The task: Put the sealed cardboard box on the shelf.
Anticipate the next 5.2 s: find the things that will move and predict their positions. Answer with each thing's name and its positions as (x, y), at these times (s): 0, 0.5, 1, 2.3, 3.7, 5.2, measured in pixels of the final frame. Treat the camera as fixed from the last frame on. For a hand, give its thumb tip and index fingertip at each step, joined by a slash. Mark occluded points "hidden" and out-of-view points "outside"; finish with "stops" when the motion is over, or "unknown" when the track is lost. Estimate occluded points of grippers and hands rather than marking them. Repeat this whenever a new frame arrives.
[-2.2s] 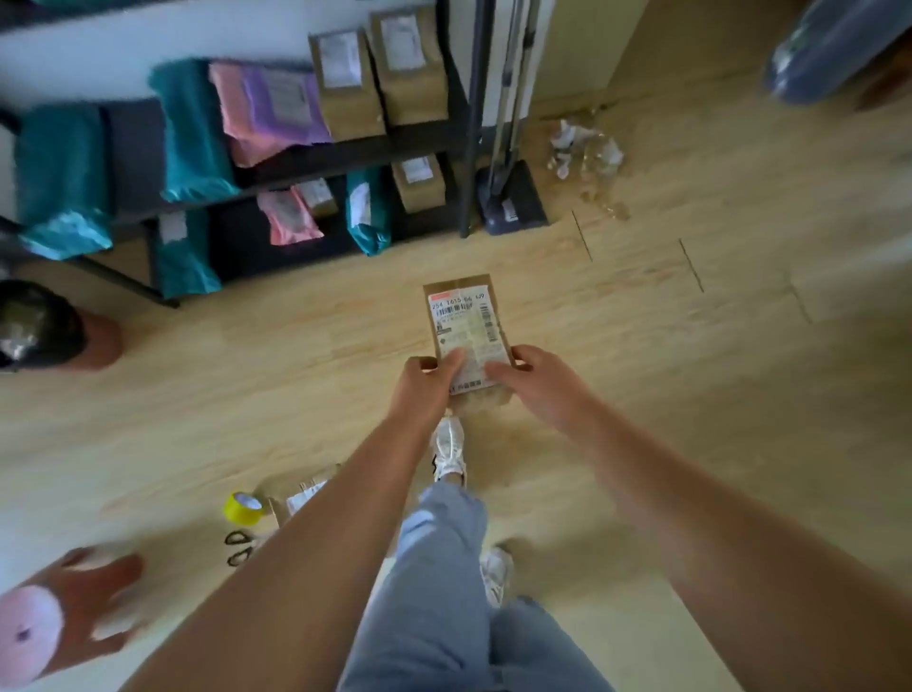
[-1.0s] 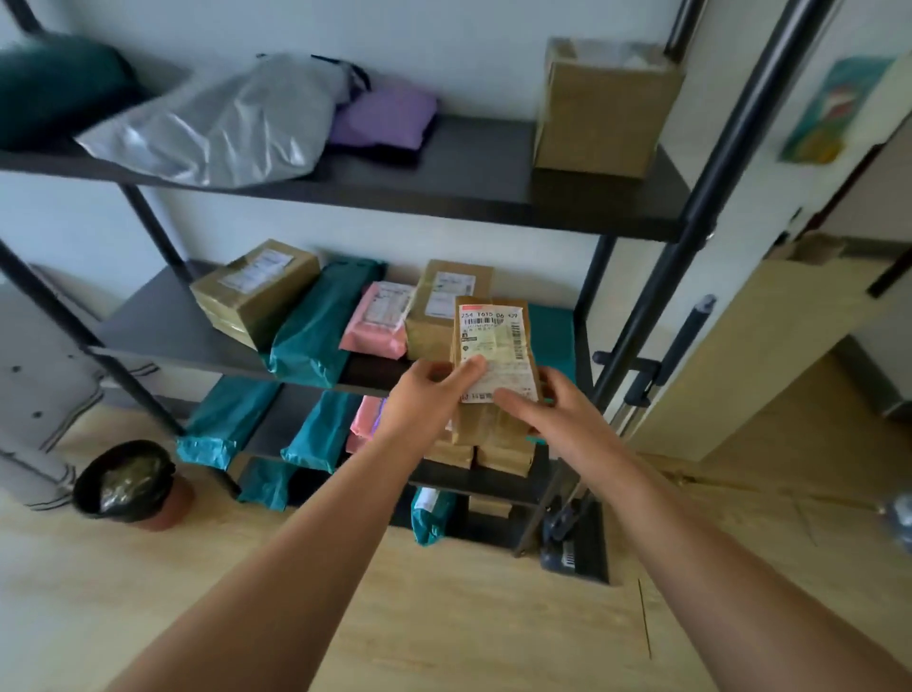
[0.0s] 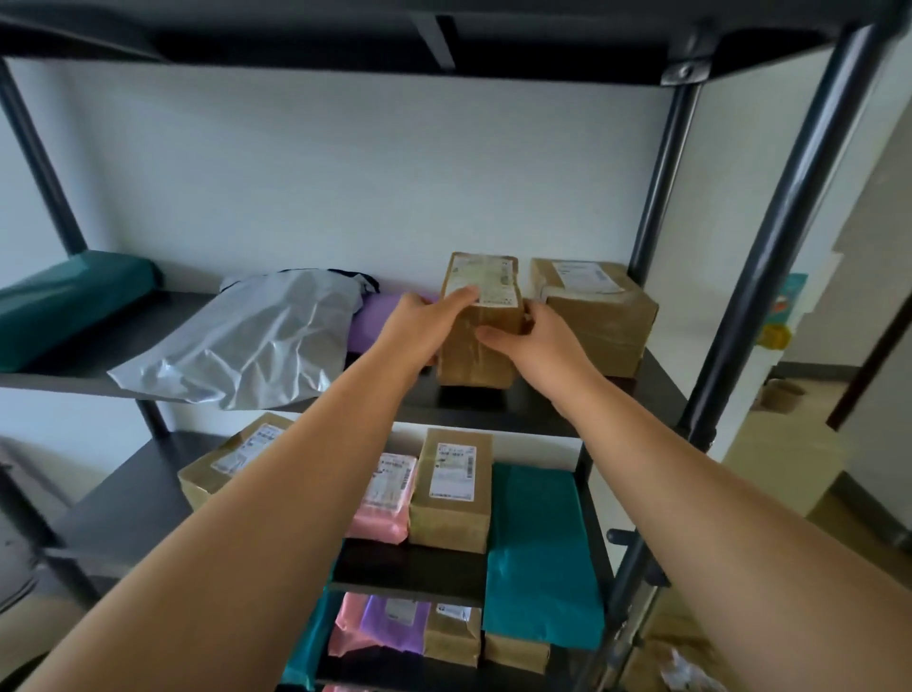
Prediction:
flat cardboard box with label: outside outside outside outside outside (216, 607)
left hand: (473, 285)/(450, 306) (478, 270)/(447, 296) (424, 361)/(418, 348) outside outside (180, 629)/(168, 654)
right hand: (474, 326)/(491, 301) (499, 328)/(505, 319) (498, 388)/(505, 353) outside outside (216, 621)/(234, 623)

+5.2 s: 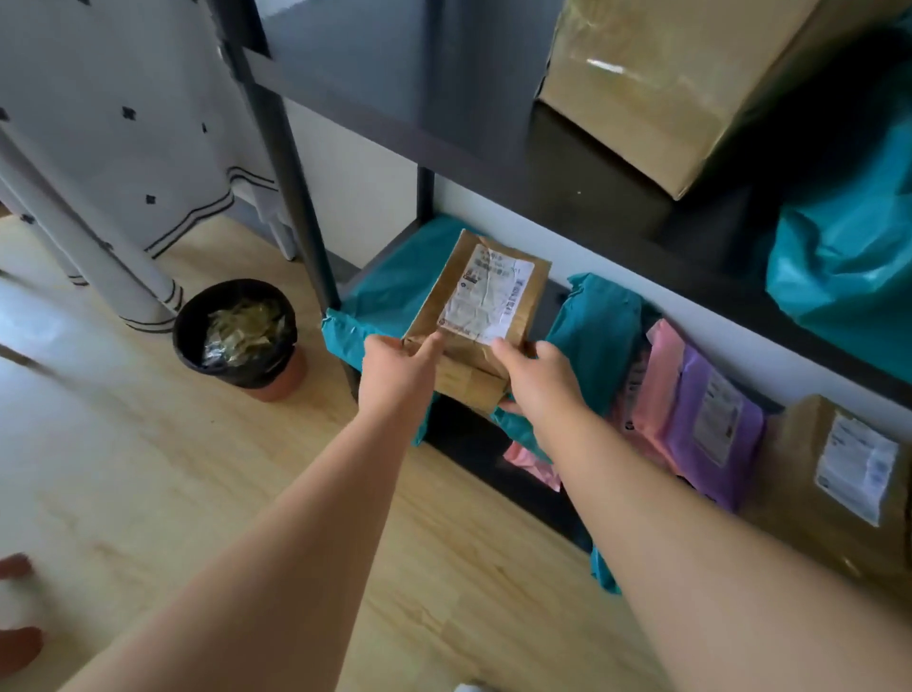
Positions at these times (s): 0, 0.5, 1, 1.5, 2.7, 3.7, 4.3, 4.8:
flat cardboard box with label: (477, 314) (497, 304) (492, 321) stops
left hand: (440, 322)/(410, 348) (464, 323)/(458, 330) (440, 348)/(420, 325) outside/(263, 671) outside unknown
right hand: (492, 336)/(506, 350) (508, 327)/(515, 342) (522, 343)/(535, 327) (366, 663)/(390, 605) outside unknown

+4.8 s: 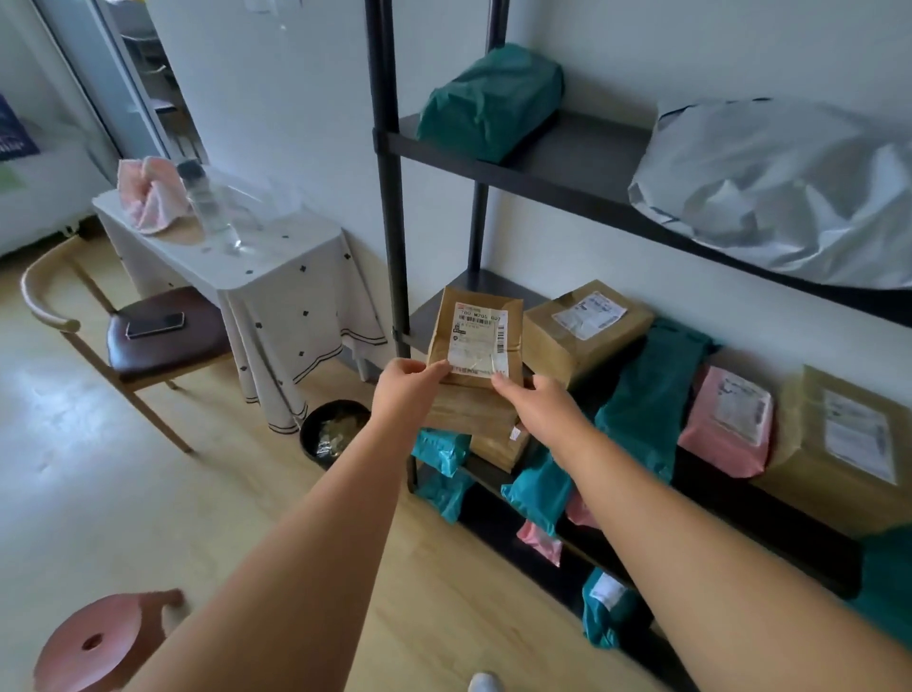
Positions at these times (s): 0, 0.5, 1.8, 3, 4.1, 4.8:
creased cardboard box with label: (475, 357) (463, 313) (480, 287) stops
left hand: (448, 359)/(431, 366) (440, 309)/(438, 313) (408, 362)/(389, 348) outside outside outside
right hand: (497, 370)/(507, 384) (470, 309)/(490, 329) (457, 344)/(469, 328) outside outside outside

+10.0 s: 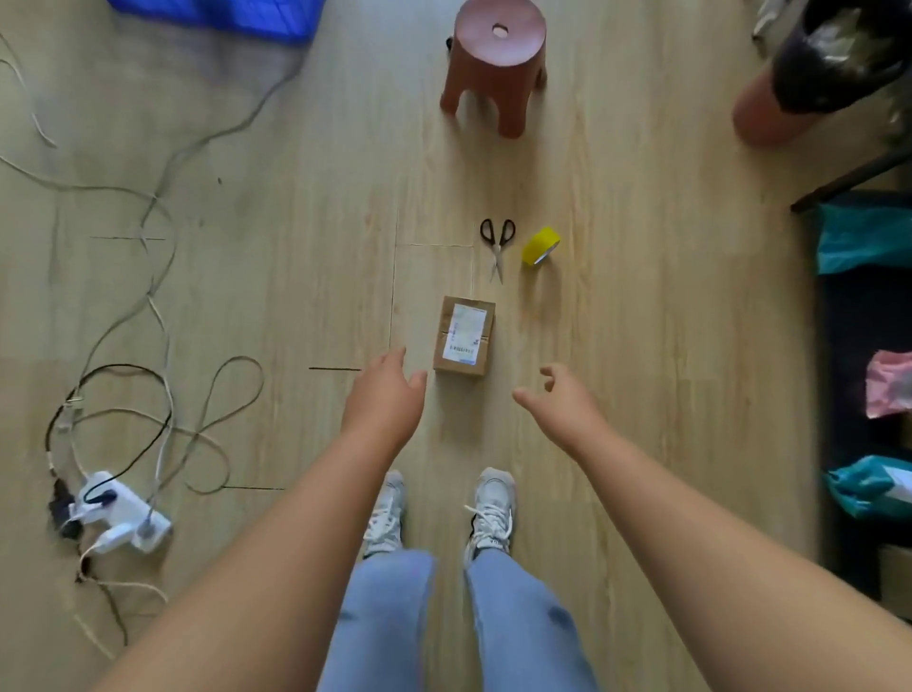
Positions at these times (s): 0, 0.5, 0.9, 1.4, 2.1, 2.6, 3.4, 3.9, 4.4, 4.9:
cardboard box with blue-marked label: (465, 337) (465, 337) (466, 337) (499, 315) (735, 464) hidden hidden hidden hidden hidden
left hand: (417, 366)/(397, 343) (434, 353)/(423, 342) (449, 357)/(447, 366) (478, 325)/(458, 337) (699, 427)/(608, 391) unknown
right hand: (517, 387)/(544, 365) (478, 365)/(505, 362) (472, 362)/(493, 367) (517, 344)/(551, 339) outside/(911, 579) unknown

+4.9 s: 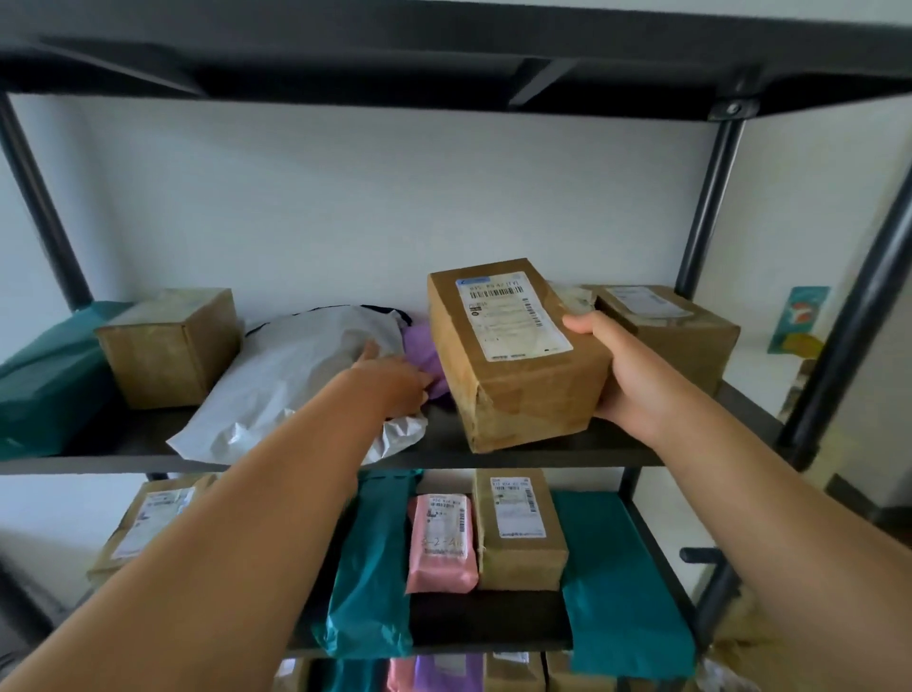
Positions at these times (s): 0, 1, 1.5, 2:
narrow cardboard box with label: (576, 300) (562, 318) (564, 333) (560, 336)
cardboard box with blue-marked label: (516, 354) (474, 364) (499, 345) (498, 339)
purple mailer bag: (423, 354) (391, 340) stops
left hand: (422, 390)/(425, 379) (467, 390)/(449, 319) (495, 366)/(464, 310) (491, 361)/(452, 302)
right hand: (558, 322)/(551, 326) (541, 321)/(542, 342) (583, 327)/(571, 295) (579, 331)/(562, 301)

